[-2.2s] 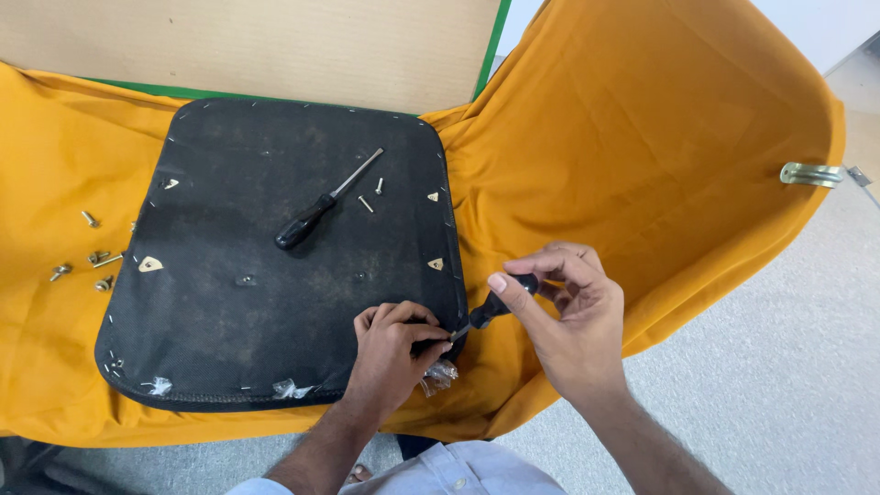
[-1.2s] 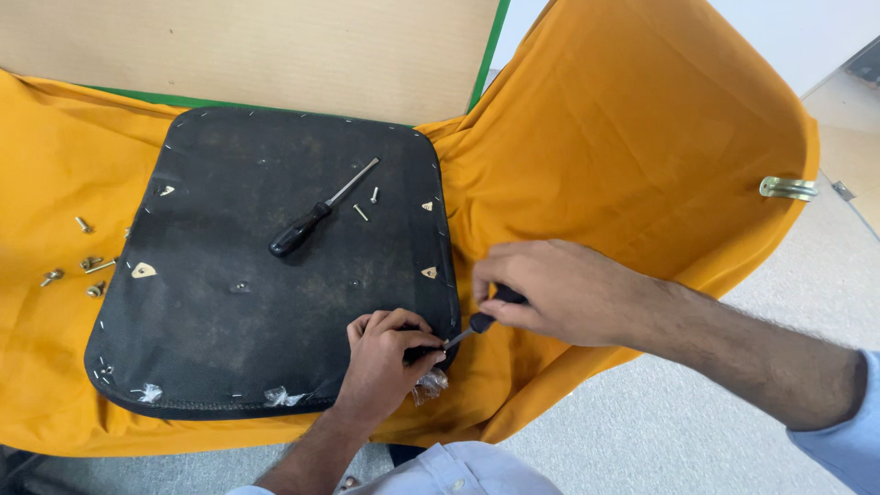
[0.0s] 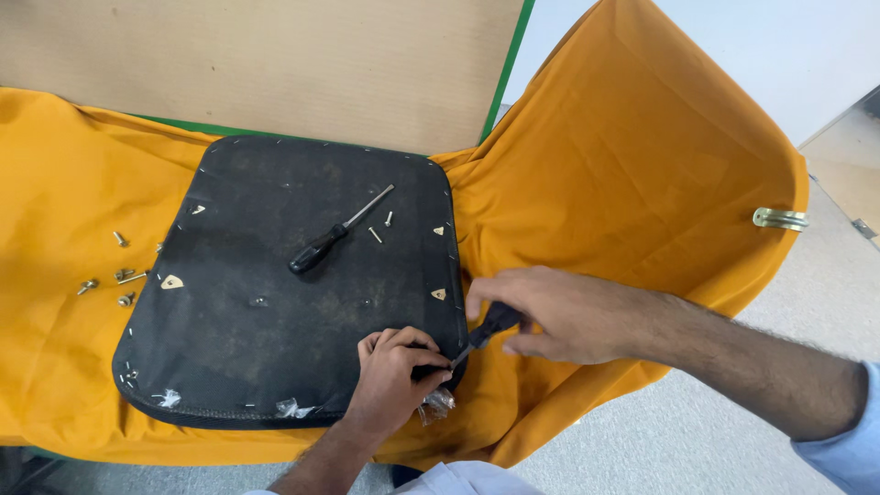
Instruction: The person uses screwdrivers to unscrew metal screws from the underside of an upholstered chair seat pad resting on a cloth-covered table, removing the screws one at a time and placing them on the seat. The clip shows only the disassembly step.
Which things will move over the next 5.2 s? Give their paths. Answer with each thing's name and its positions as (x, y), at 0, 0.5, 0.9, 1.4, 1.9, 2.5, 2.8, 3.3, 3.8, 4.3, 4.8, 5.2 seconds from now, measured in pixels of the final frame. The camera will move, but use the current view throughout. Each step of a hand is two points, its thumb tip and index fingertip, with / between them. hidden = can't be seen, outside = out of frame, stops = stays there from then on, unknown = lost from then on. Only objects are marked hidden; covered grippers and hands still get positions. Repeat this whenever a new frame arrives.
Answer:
black-handled screwdriver: (490, 329) (496, 345) (495, 340) (500, 335) (494, 341) (494, 345) (499, 344) (489, 329) (497, 335) (487, 330) (500, 341) (501, 339)
right hand: (498, 355)/(479, 325) (516, 338)/(543, 332) (514, 344)/(531, 335) (514, 368)/(495, 316) (513, 346)/(507, 330) (515, 349)/(523, 335) (523, 338)/(542, 336) (501, 347)/(484, 319) (523, 324)/(554, 321) (488, 353)/(475, 331) (528, 338)/(556, 327) (533, 333)/(556, 334)

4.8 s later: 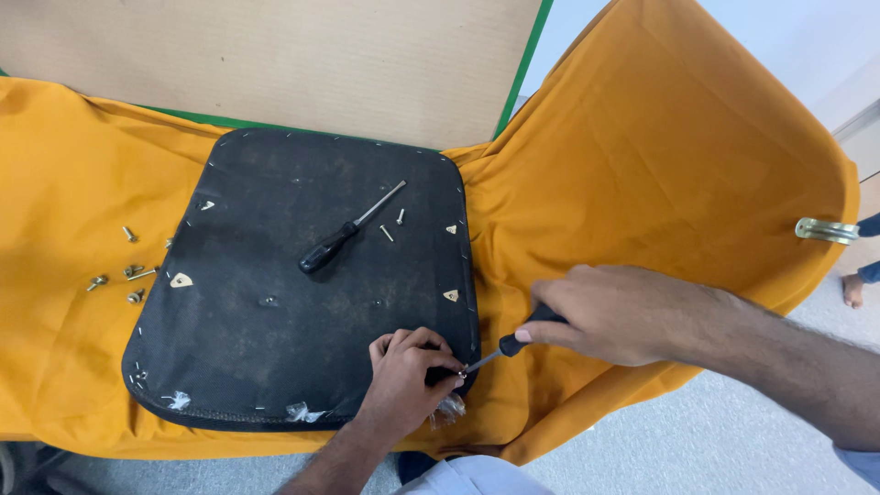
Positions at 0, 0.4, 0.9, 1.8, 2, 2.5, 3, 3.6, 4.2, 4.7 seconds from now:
right hand: (543, 340)/(571, 329) (548, 335)/(570, 336) (516, 357)/(496, 340) (530, 371)/(531, 340) (533, 356)/(536, 332) (522, 354)/(506, 335) (533, 377)/(524, 338) (544, 370)/(518, 344) (552, 345)/(569, 335) (551, 371)/(534, 344)

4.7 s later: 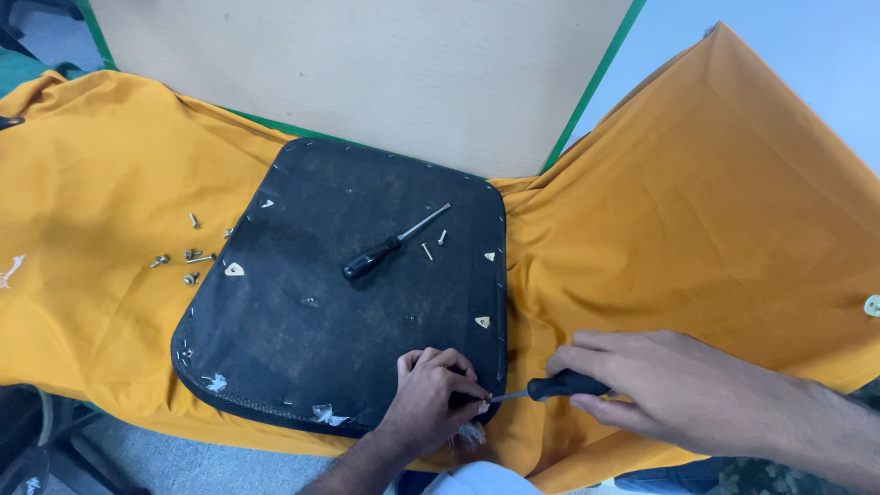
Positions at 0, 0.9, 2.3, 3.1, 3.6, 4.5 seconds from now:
black-handled screwdriver: (546, 388) (544, 376) (543, 382) (538, 368) stops
right hand: (574, 414)/(559, 384) (552, 393)/(547, 340) (565, 382)/(591, 378) (568, 382)/(549, 362) (552, 396)/(546, 361) (556, 393)/(547, 343)

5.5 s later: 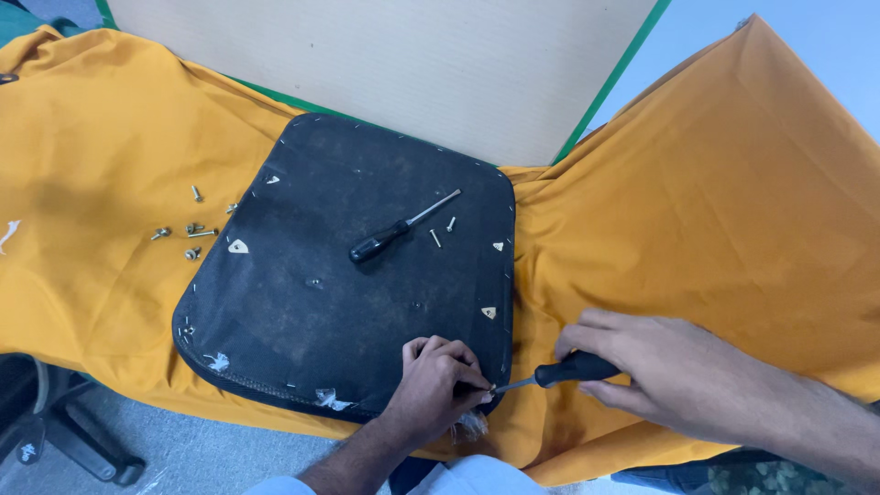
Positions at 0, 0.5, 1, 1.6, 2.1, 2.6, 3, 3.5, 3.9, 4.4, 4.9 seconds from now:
right hand: (576, 397)/(561, 362) (567, 382)/(545, 345) (568, 392)/(603, 389) (573, 384)/(582, 371) (566, 380)/(579, 364) (559, 391)/(544, 361) (561, 387)/(564, 364) (558, 385)/(545, 361) (551, 365)/(569, 366) (584, 386)/(613, 386) (568, 394)/(566, 369)

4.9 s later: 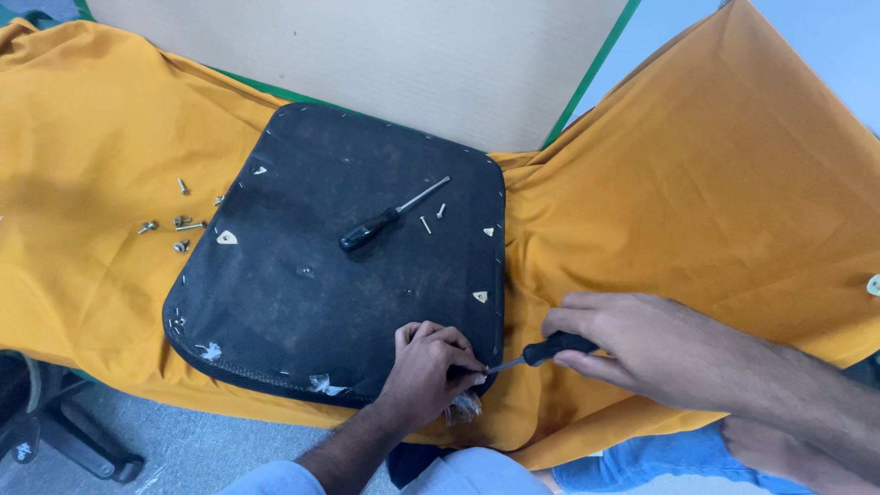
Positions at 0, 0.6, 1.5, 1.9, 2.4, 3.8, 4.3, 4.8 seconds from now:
right hand: (556, 368)/(555, 345) (566, 368)/(562, 327) (584, 362)/(599, 359) (583, 354)/(600, 348) (579, 372)/(551, 359) (549, 352)/(554, 317) (564, 341)/(586, 350) (577, 356)/(598, 351)

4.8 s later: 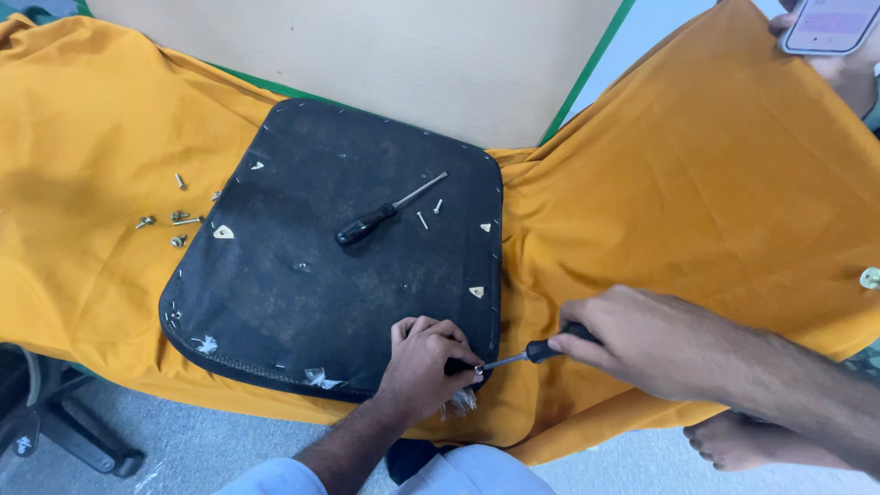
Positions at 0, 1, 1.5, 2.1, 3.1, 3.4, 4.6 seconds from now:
black-handled screwdriver: (542, 351) (536, 343) (534, 344) (541, 345) (524, 341) (536, 347) (535, 346)
right hand: (570, 354)/(591, 349) (538, 360)/(521, 348) (549, 366)/(529, 343) (569, 347)/(590, 335) (532, 363)/(509, 347) (554, 364)/(544, 339) (555, 371)/(528, 350)

